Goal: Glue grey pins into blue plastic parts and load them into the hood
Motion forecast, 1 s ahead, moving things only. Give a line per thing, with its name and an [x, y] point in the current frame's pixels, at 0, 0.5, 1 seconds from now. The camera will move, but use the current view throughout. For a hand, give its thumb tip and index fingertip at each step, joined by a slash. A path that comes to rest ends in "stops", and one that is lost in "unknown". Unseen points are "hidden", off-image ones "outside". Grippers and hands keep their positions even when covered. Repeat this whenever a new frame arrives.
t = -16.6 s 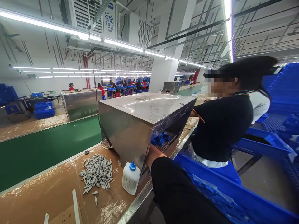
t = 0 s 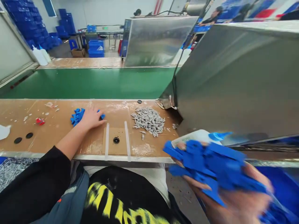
handful of blue plastic parts: [213, 167] [92, 116] [88, 121]
left hand: [105, 119]/[104, 110] [91, 129]/[94, 125] [83, 133]/[84, 130]
right hand: [237, 162]/[206, 147] [90, 117]/[90, 112] [90, 124]/[86, 115]

